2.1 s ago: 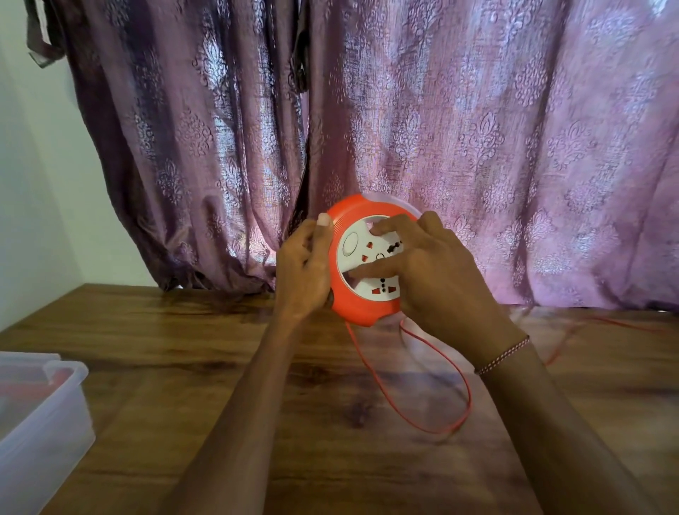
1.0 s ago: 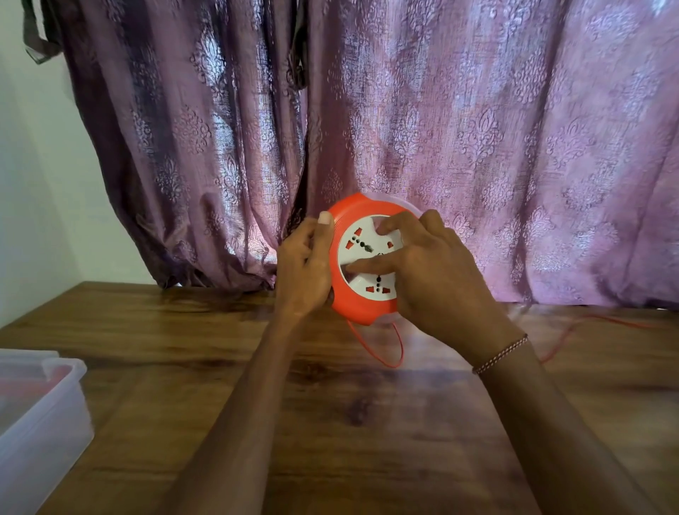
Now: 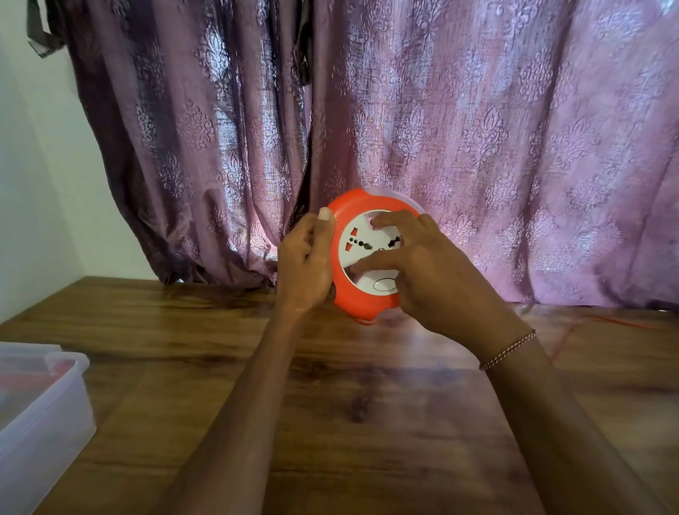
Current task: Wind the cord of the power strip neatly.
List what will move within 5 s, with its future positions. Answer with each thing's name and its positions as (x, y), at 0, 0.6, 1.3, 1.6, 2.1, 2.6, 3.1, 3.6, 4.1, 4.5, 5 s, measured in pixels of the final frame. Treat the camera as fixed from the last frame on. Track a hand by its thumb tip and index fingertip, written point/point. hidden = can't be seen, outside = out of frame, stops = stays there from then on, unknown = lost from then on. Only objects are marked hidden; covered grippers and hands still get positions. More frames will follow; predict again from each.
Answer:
right hand: (401, 277)/(353, 272) (366, 275)/(361, 222) (395, 282)/(353, 270) (388, 271)/(347, 248) (355, 258)/(376, 213) (385, 276)/(354, 264) (388, 274)/(347, 251) (369, 254)/(378, 222) (397, 267)/(352, 257) (369, 275)/(359, 227) (392, 273)/(356, 266)

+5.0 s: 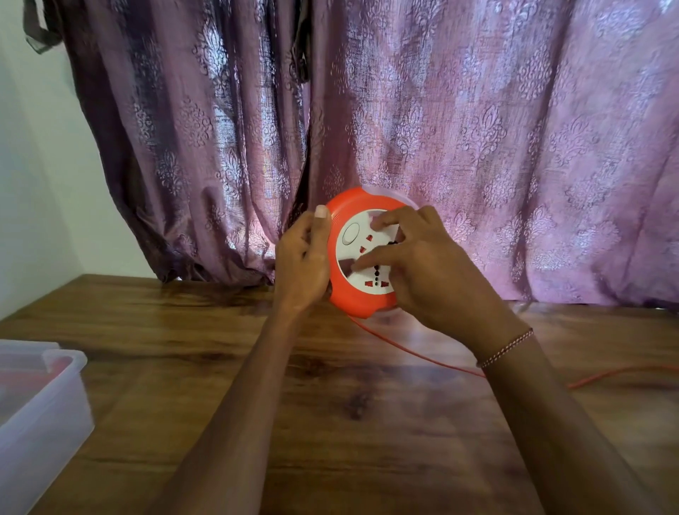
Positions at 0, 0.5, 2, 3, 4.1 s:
right hand: (391, 270)/(355, 264) (381, 277)/(348, 244) (354, 259)/(376, 213) (388, 270)/(348, 253) (362, 254)/(378, 221)

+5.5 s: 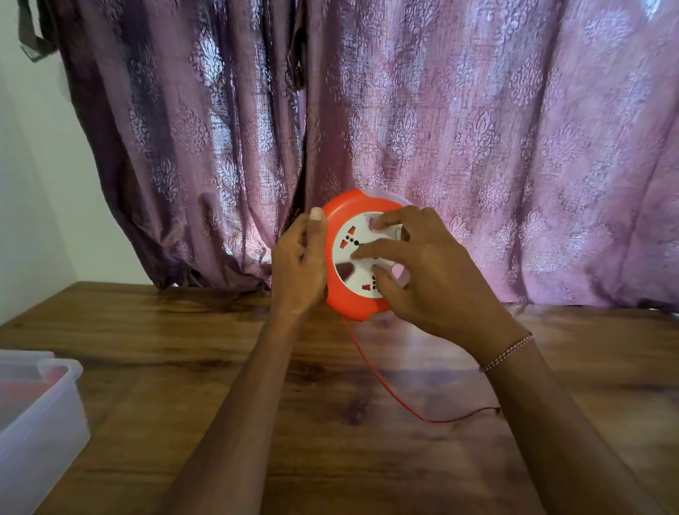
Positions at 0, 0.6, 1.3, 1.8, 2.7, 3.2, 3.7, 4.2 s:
right hand: (378, 270)/(357, 251) (387, 283)/(348, 245) (390, 270)/(361, 263) (383, 278)/(347, 243) (392, 286)/(347, 274) (379, 285)/(351, 244) (353, 283)/(368, 230) (404, 229)/(440, 205)

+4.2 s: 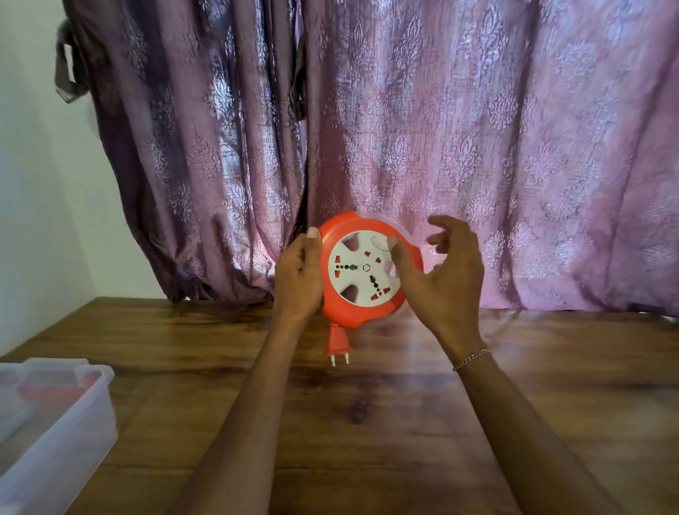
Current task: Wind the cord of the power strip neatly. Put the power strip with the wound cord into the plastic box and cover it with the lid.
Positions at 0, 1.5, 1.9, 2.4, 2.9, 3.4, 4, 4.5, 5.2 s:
orange and white round power strip reel: (366, 268) (278, 337) (375, 307) (413, 272) (337, 357) (329, 390) stops
clear plastic box with red latches: (48, 430) outside (239, 406) (347, 402) (348, 409) (350, 398) (344, 394) stops
left hand: (315, 229)/(315, 263) (134, 415)/(141, 391) (319, 402)/(303, 404) (405, 443)/(380, 397) (306, 439)/(281, 329) (305, 434)/(274, 337) (220, 441)/(191, 348) outside outside
right hand: (395, 241)/(427, 219) (282, 326)/(300, 308) (383, 297)/(385, 289) (432, 243)/(421, 250) (338, 328)/(349, 322) (326, 366)/(336, 370) (219, 330)/(261, 290) outside (1, 297)/(26, 337)

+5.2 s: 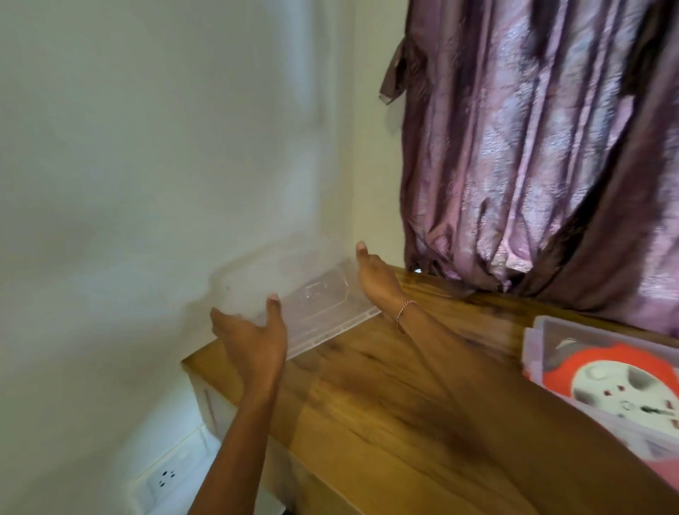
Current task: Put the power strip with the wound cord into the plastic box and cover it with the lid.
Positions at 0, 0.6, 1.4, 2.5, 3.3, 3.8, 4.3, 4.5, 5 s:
clear plastic box with red latches: (613, 398) (613, 398) (613, 398) (635, 445) (640, 443) (632, 432) (424, 358) (344, 347) (265, 332)
clear plastic lid: (302, 297) outside outside outside outside outside (477, 340) (350, 322) (250, 304)
left hand: (271, 294)/(217, 309) (387, 207)/(430, 239) (561, 329)/(591, 326) (575, 353)/(544, 332) (576, 369)/(537, 323) (576, 368)/(531, 316) (431, 359)/(368, 310) (348, 357)/(270, 313) (264, 340)/(179, 321)
right hand: (360, 241)/(356, 271) (641, 253)/(633, 244) outside outside outside outside (478, 315)/(484, 309) (391, 292)/(396, 296) (311, 271)/(328, 272)

